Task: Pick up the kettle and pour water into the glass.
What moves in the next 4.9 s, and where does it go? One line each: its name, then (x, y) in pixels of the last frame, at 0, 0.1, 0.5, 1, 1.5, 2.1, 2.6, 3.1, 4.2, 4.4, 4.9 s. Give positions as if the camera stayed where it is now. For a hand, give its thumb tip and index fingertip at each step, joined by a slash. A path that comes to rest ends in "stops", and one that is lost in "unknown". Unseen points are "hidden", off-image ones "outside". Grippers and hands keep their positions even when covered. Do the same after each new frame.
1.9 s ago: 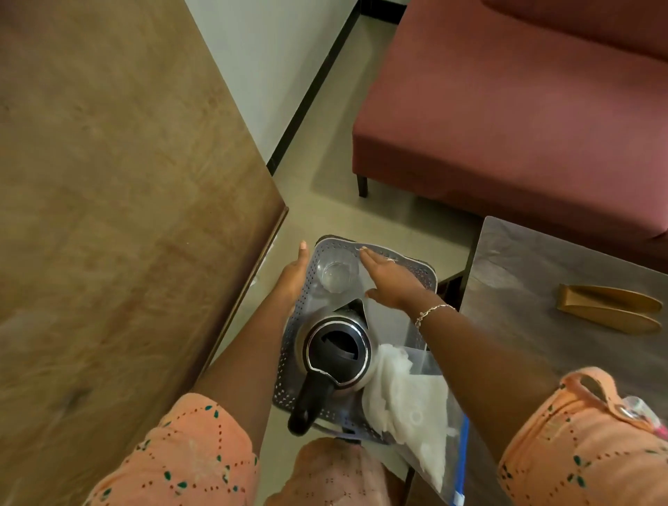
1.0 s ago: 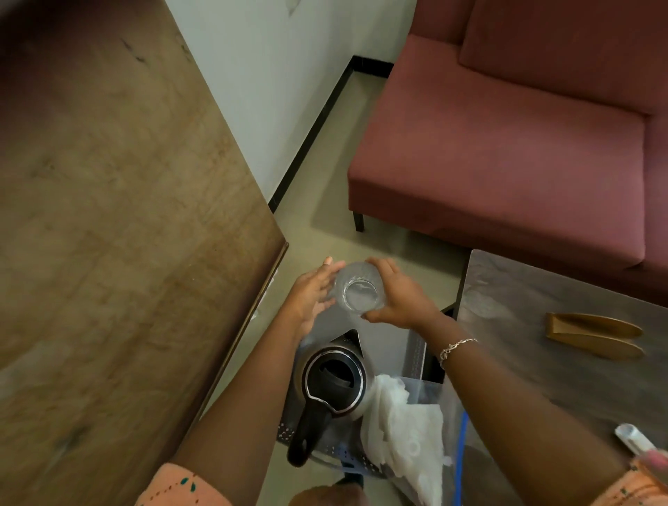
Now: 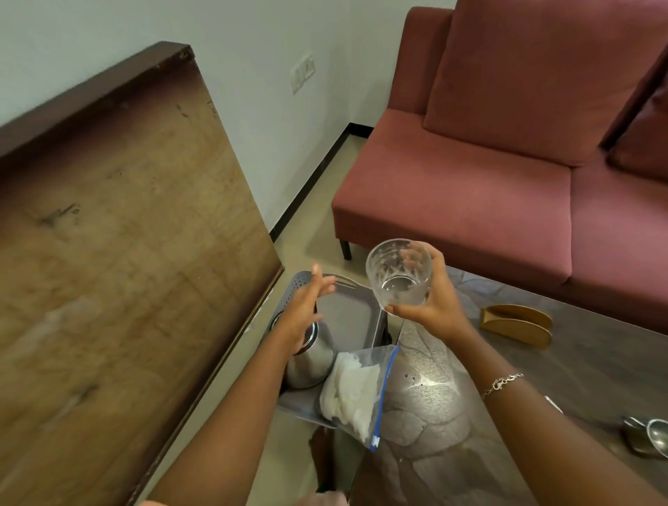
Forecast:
clear drinking glass: (399, 274) (404, 278) (414, 280) (423, 286) (460, 284) (533, 322) (556, 359) (558, 376) (561, 382) (563, 385) (571, 396)
steel kettle with black handle: (308, 356) (308, 356) (301, 347) (302, 342) (320, 304) (382, 238) (423, 258) (443, 245) (467, 233) (472, 234) (479, 236)
left hand: (318, 266)/(338, 280) (296, 294)/(301, 298) (288, 386)/(269, 369) (273, 373)/(271, 354) (271, 317)/(271, 292) (345, 186)/(356, 159) (432, 166)/(461, 144) (487, 157)/(531, 130) (604, 123)/(622, 91) (618, 118)/(638, 88) (650, 125)/(666, 91)
right hand: (383, 309)/(408, 248) (388, 313)/(414, 252) (394, 312)/(422, 251) (401, 317)/(434, 258) (436, 318)/(476, 254) (497, 353)/(553, 290) (516, 392)/(574, 326) (520, 408)/(577, 342) (527, 416)/(575, 346) (530, 419)/(577, 349) (537, 428)/(587, 361)

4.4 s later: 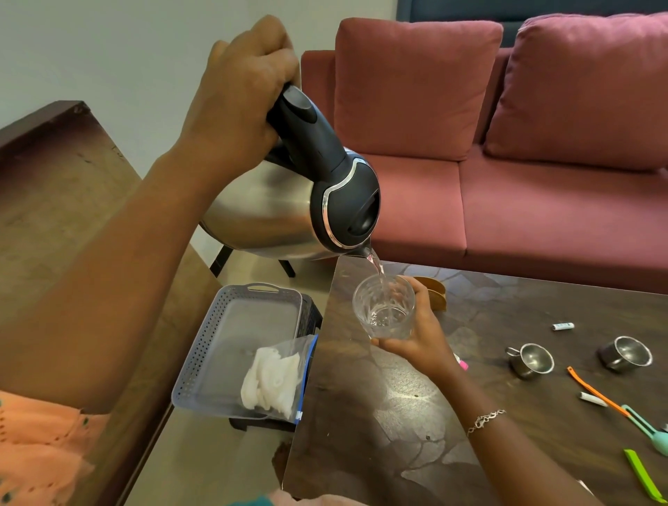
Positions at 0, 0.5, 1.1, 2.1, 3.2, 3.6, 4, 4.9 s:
clear drinking glass: (384, 308) (390, 314) (396, 320) (400, 325) (398, 326) stops
steel kettle with black handle: (291, 206) (294, 207) (300, 213) (314, 232) (318, 240) (313, 238) (309, 241) (313, 238)
left hand: (279, 102)/(285, 84) (289, 103)/(293, 84) (283, 114)/(296, 102) (297, 140)/(309, 137) (299, 148)/(316, 144) (298, 144)/(313, 138) (298, 143)/(311, 136) (310, 140)/(320, 134)
right hand: (369, 341)/(393, 279) (375, 347)/(400, 286) (381, 354)/(406, 292) (384, 358)/(410, 296) (382, 361)/(409, 297) stops

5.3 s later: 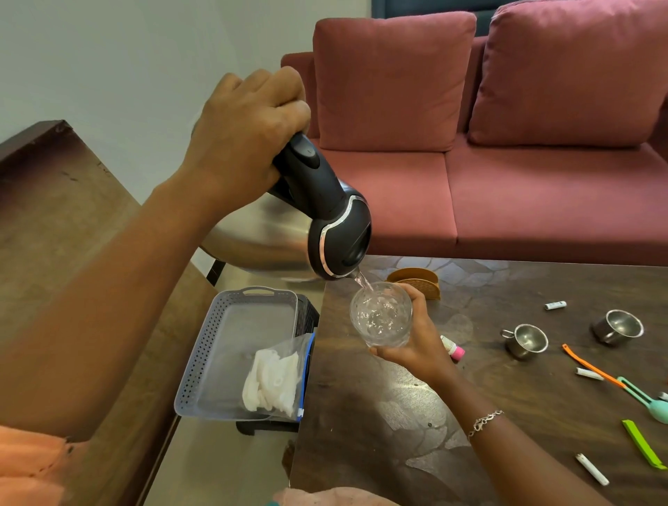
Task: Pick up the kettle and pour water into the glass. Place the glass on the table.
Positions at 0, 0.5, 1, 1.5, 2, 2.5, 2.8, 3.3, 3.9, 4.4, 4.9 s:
clear drinking glass: (382, 314) (379, 311) (376, 310) (373, 311) (350, 301) (284, 281) (266, 274) (255, 261) (269, 268) (327, 273) (402, 276)
steel kettle with black handle: (289, 230) (289, 229) (284, 230) (267, 264) (221, 300) (224, 337) (223, 346) (229, 356) (223, 359) (215, 360) (215, 360)
left hand: (277, 136)/(288, 126) (279, 133)/(287, 127) (266, 141)/(276, 135) (197, 197)/(217, 178) (144, 281)/(148, 269) (182, 352)/(169, 338) (181, 364)/(171, 351) (192, 380)/(176, 370) (194, 328)/(171, 331) (305, 268)/(321, 281) (382, 271)/(391, 280)
right hand: (366, 349)/(389, 286) (362, 347)/(386, 284) (360, 346)/(384, 283) (357, 347)/(379, 282) (334, 339)/(352, 275) (273, 318)/(290, 258) (253, 310)/(272, 250) (244, 297)/(264, 239) (258, 302)/(277, 245) (313, 305)/(338, 252) (384, 306)/(412, 248)

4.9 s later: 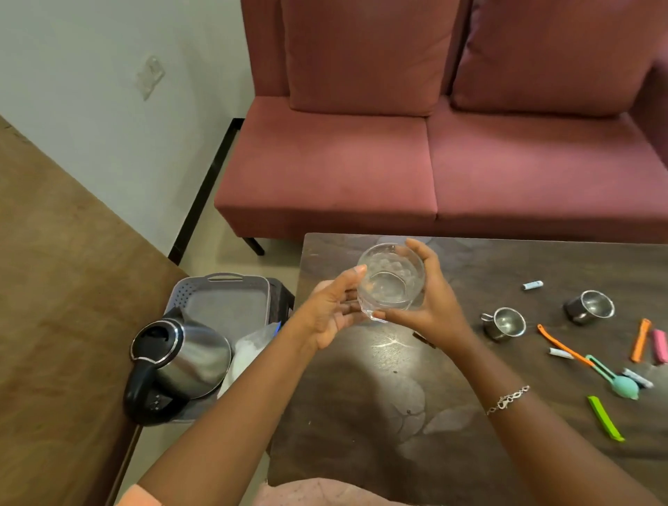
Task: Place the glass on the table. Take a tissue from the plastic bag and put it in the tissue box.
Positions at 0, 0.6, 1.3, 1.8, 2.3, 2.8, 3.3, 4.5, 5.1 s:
clear drinking glass: (389, 280) (469, 265) (478, 260) (470, 269) stops
clear zip bag of tissues with blue seal: (248, 357) (248, 357) (248, 357) (248, 357) (248, 357) (248, 357) (248, 357) (230, 360) (253, 287)
left hand: (366, 275)/(376, 281) (456, 251)/(449, 261) (453, 279)/(441, 242) (443, 283)/(434, 245) (427, 283)/(414, 246) (337, 316)/(316, 281) (258, 340)/(234, 312) (220, 372)/(202, 341) (226, 248)/(228, 250)
right hand: (368, 316)/(400, 245) (458, 286)/(479, 235) (465, 274)/(488, 241) (457, 283)/(483, 254) (456, 278)/(478, 247) (378, 301)/(386, 264) (296, 324)/(281, 297) (239, 317)/(223, 322) (225, 240)/(216, 227)

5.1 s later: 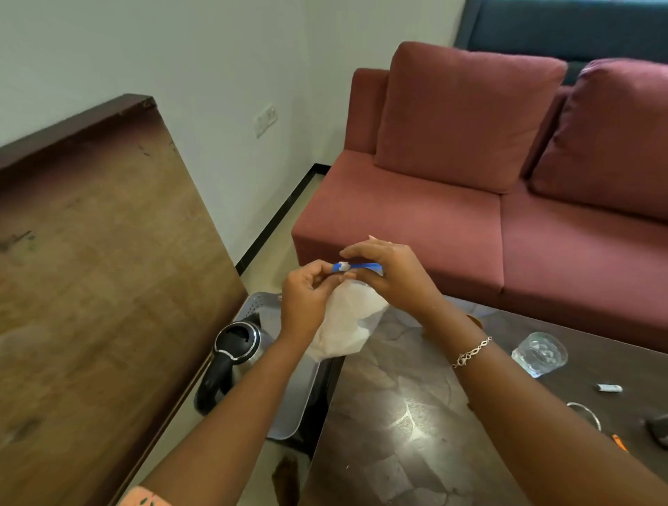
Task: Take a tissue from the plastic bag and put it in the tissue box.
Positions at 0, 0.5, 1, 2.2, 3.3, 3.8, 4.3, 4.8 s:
clear zip bag of tissues with blue seal: (348, 311) (409, 256) (417, 238) (454, 283) (431, 272) (435, 297) (414, 281) (417, 283)
left hand: (345, 271)/(348, 273) (409, 191)/(421, 185) (420, 158)/(437, 159) (465, 232)/(467, 238) (448, 230)/(451, 240) (440, 246)/(439, 256) (395, 227)/(394, 237) (400, 260)/(430, 235)
right hand: (350, 264)/(344, 253) (408, 186)/(408, 185) (454, 177)/(459, 178) (509, 216)/(514, 210) (459, 237)/(455, 246) (454, 254)/(448, 258) (467, 261)/(464, 267) (465, 273)/(469, 266)

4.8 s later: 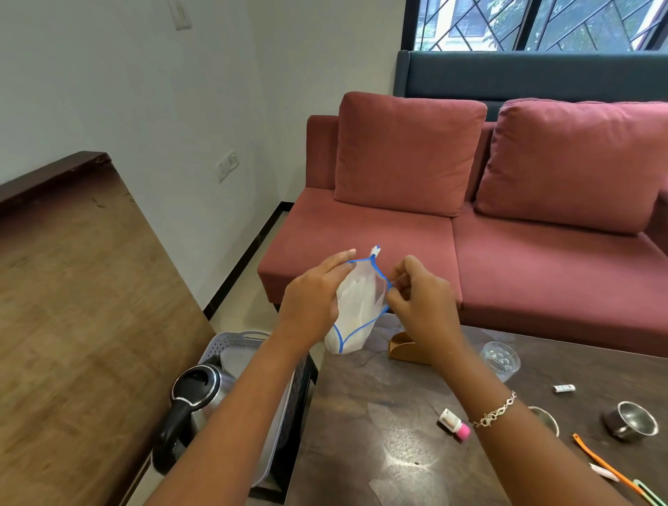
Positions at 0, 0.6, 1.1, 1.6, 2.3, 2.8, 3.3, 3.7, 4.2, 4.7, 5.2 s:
clear zip bag of tissues with blue seal: (357, 306) (347, 321) (342, 331) (344, 349) (340, 342) (371, 369) (370, 468) (364, 500) (372, 471) stops
white tissue: hidden hidden hidden (370, 307) (462, 238) (435, 298) (417, 327) (420, 372) (419, 371) (388, 359) (375, 354)
left hand: (333, 286)/(358, 261) (330, 299)/(362, 271) (338, 299)/(368, 276) (350, 306)/(370, 290) (363, 314)/(367, 298) (360, 330)/(374, 320) (372, 454)/(387, 447) (369, 461)/(380, 460) (403, 412)/(370, 360) (369, 351)/(380, 346) (357, 338)/(374, 333)
right hand: (392, 291)/(393, 285) (373, 316)/(355, 319) (369, 306)/(356, 315) (382, 276)/(375, 279) (485, 197)/(481, 195) (456, 265)/(437, 268) (440, 302)/(426, 293) (429, 334)/(413, 327) (425, 338)/(411, 333) (432, 361)/(422, 346) (417, 346)/(396, 365)

